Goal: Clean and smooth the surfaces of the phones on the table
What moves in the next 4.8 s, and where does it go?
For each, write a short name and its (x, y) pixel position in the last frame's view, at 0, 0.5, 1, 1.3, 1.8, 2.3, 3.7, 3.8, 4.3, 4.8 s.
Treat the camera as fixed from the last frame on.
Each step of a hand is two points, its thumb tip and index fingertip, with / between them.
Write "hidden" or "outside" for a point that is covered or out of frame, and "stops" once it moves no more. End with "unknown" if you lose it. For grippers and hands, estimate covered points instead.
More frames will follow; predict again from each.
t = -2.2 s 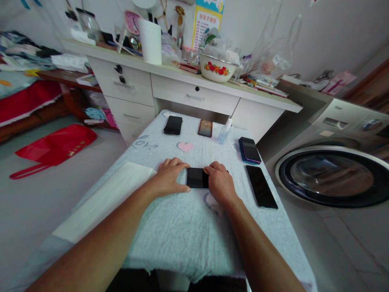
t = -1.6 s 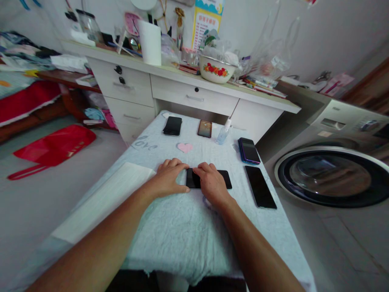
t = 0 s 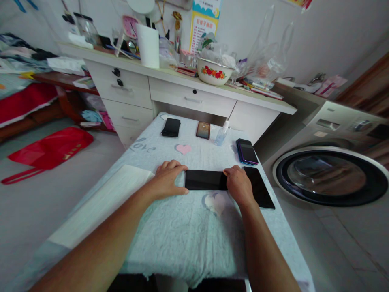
small orange wiping pad: (225, 173) (226, 175) (226, 174) (226, 176) (228, 182) (231, 189) (208, 191) (205, 191) (211, 191) (205, 191)
right hand: (227, 172)/(223, 174) (229, 174)/(225, 175) (228, 173)/(224, 174) (229, 175)/(225, 176) (231, 182)/(226, 182) (232, 187)/(228, 187) (212, 192)/(207, 196) (209, 192)/(204, 196) (214, 190)/(208, 194) (208, 191)/(205, 197)

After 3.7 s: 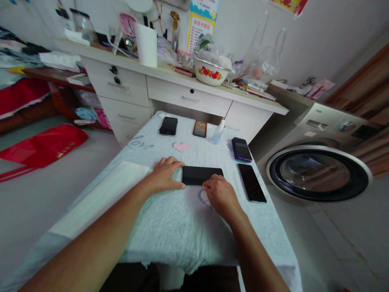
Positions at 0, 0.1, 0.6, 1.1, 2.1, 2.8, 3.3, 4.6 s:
small orange wiping pad: (204, 187) (201, 187) (207, 187) (201, 186) (193, 185) (200, 185) (206, 185) (221, 185)
right hand: (208, 187)/(203, 191) (205, 187)/(200, 191) (210, 186)/(204, 189) (204, 186)/(201, 192) (199, 187)/(190, 186) (203, 185)/(197, 185) (210, 184)/(204, 185) (225, 185)/(219, 185)

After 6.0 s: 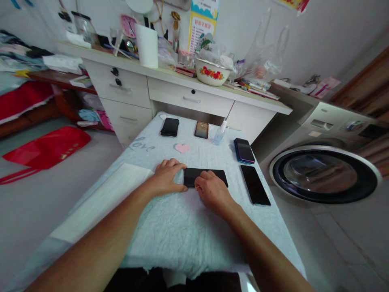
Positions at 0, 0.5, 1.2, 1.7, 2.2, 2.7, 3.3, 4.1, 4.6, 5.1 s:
small orange wiping pad: (197, 187) (203, 187) (198, 188) (214, 188) (226, 187) (226, 185) (224, 173) (225, 176) (226, 182) (222, 177)
right hand: (199, 185)/(198, 190) (206, 188)/(202, 190) (200, 188)/(197, 190) (218, 185)/(214, 189) (231, 187)/(226, 189) (233, 185)/(227, 188) (226, 173)/(222, 174) (227, 177)/(224, 179) (230, 183)/(226, 186) (226, 177)/(223, 178)

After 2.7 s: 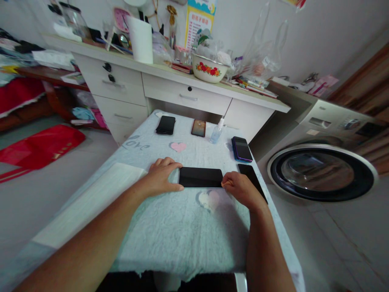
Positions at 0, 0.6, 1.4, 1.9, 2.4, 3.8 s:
small orange wiping pad: (223, 184) (221, 172) (222, 175) (223, 181) (219, 176) hidden
right hand: (230, 184)/(223, 187) (223, 172)/(219, 173) (224, 176)/(221, 178) (227, 182)/(223, 186) (222, 176)/(220, 177) (216, 167)/(213, 169)

